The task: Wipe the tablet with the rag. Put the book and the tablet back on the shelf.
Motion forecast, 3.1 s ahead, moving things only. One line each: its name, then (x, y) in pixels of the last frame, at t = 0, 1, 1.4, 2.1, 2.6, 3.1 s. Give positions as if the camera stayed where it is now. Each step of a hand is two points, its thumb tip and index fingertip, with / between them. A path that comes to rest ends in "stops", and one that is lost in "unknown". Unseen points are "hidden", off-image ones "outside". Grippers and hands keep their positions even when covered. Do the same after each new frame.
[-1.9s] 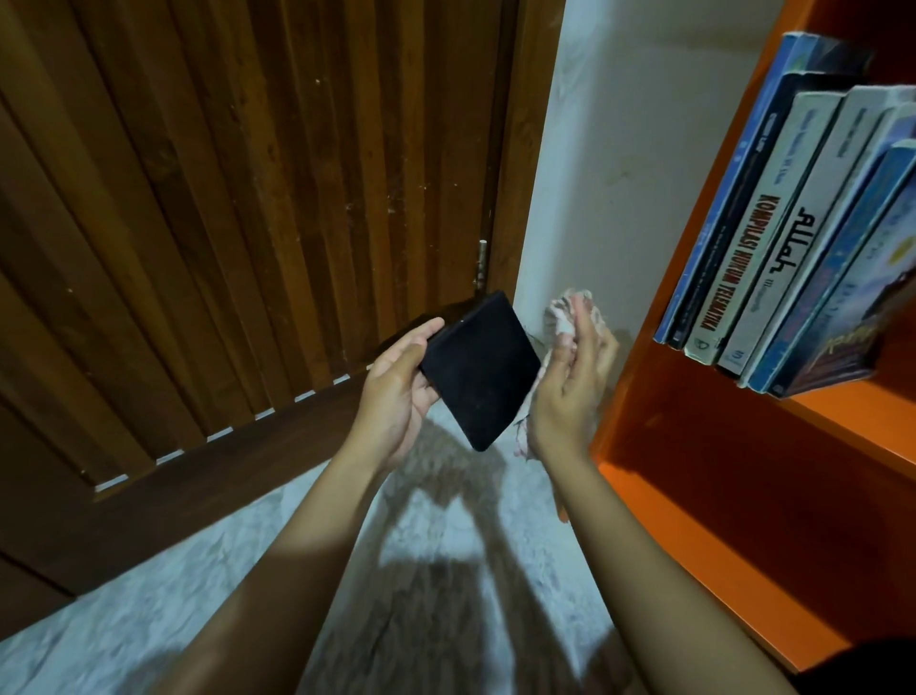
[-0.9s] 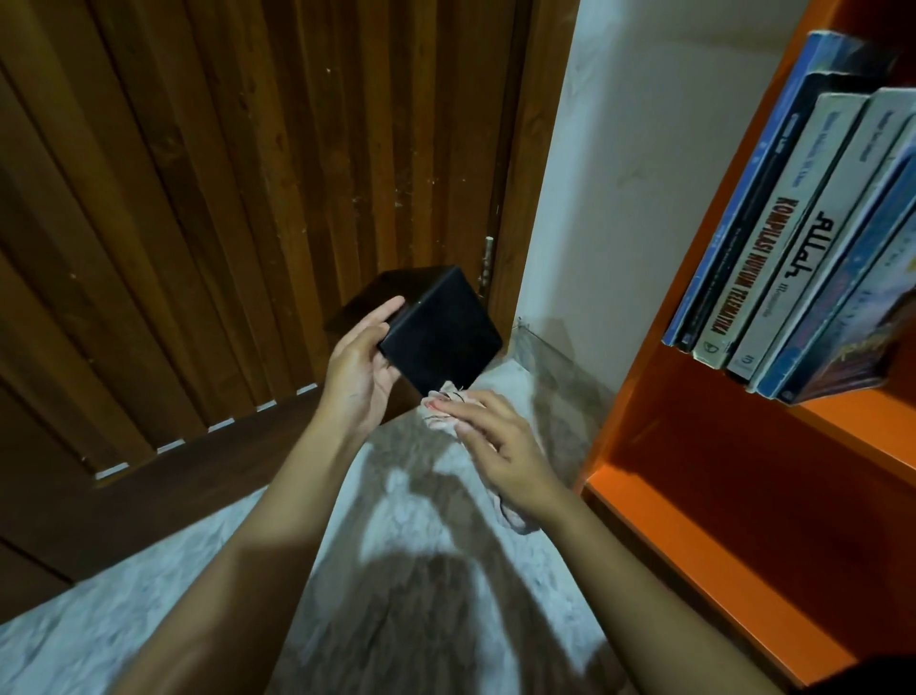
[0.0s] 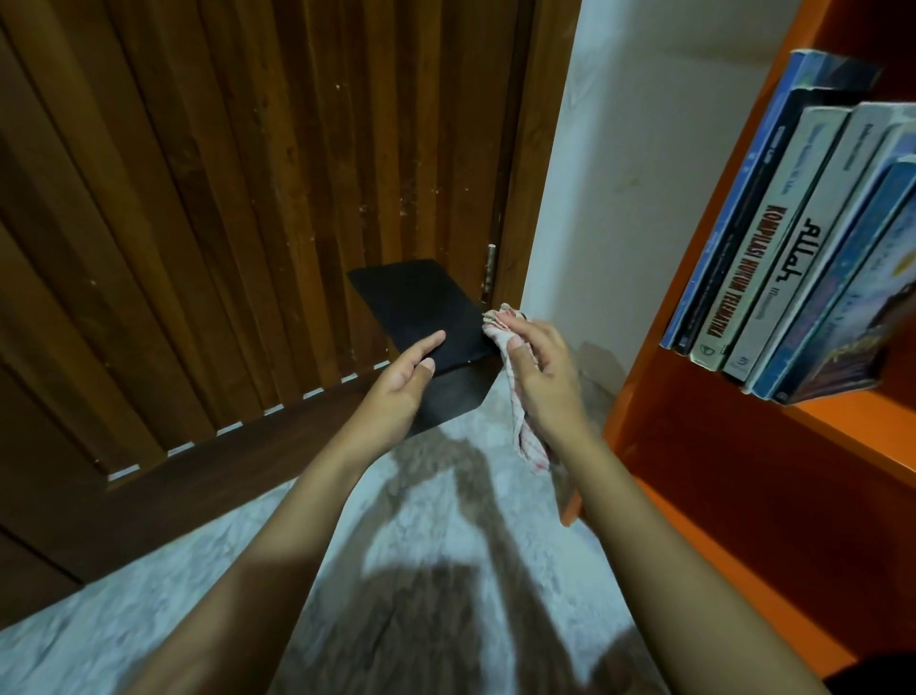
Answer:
black L-shaped metal bookend (tablet): (435, 337) (438, 348) (459, 356) (432, 442) (440, 459) (505, 397)
pink striped rag: (512, 375) (494, 384) (501, 330) (489, 578) (468, 582) (481, 615)
left hand: (433, 357)/(447, 330) (387, 339)/(401, 319) (421, 348)/(437, 325) (408, 432)/(420, 422) (417, 447)/(429, 437) (502, 432)/(515, 403)
right hand: (515, 335)/(496, 313) (503, 383)/(495, 348) (506, 328)/(503, 292) (492, 540)/(488, 515) (490, 549)/(496, 529) (551, 364)/(549, 345)

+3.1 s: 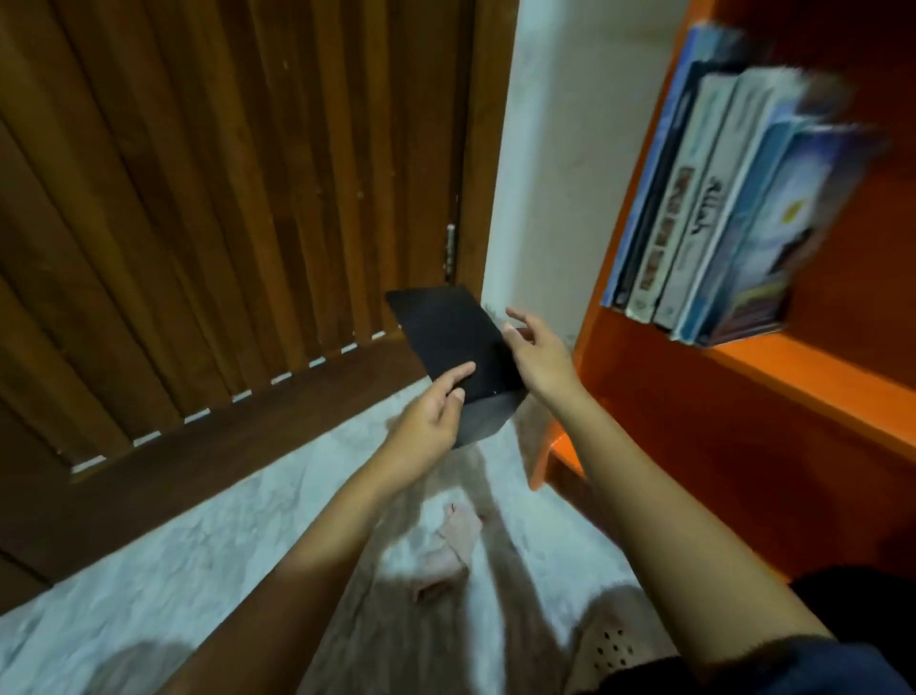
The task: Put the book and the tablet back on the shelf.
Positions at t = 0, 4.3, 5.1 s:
black L-shaped metal bookend (tablet): (464, 355) (766, 250) hidden
left hand: (461, 385)/(473, 359) (709, 266)/(680, 201) (431, 525)/(414, 523)
right hand: (505, 323)/(504, 307) (737, 286)/(759, 266) (482, 539)/(485, 532)

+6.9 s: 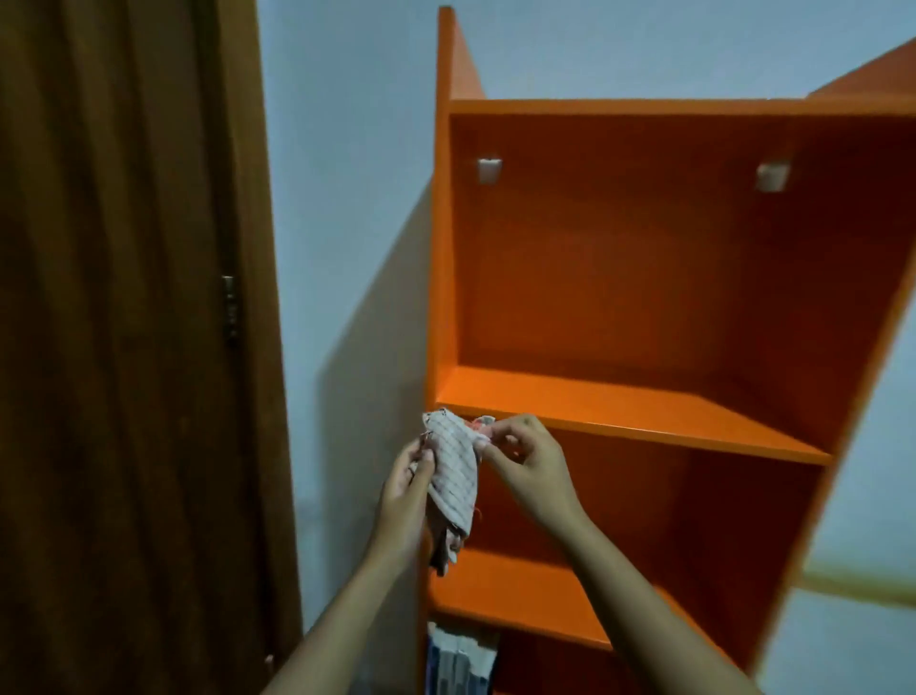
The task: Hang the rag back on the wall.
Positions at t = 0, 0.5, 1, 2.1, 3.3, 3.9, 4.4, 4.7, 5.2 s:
pink striped rag: (451, 483) outside outside outside outside outside stops
left hand: (434, 452)/(444, 439) (878, 502)/(864, 463) outside outside outside outside outside outside outside
right hand: (475, 445)/(477, 443) outside outside outside outside outside outside outside outside

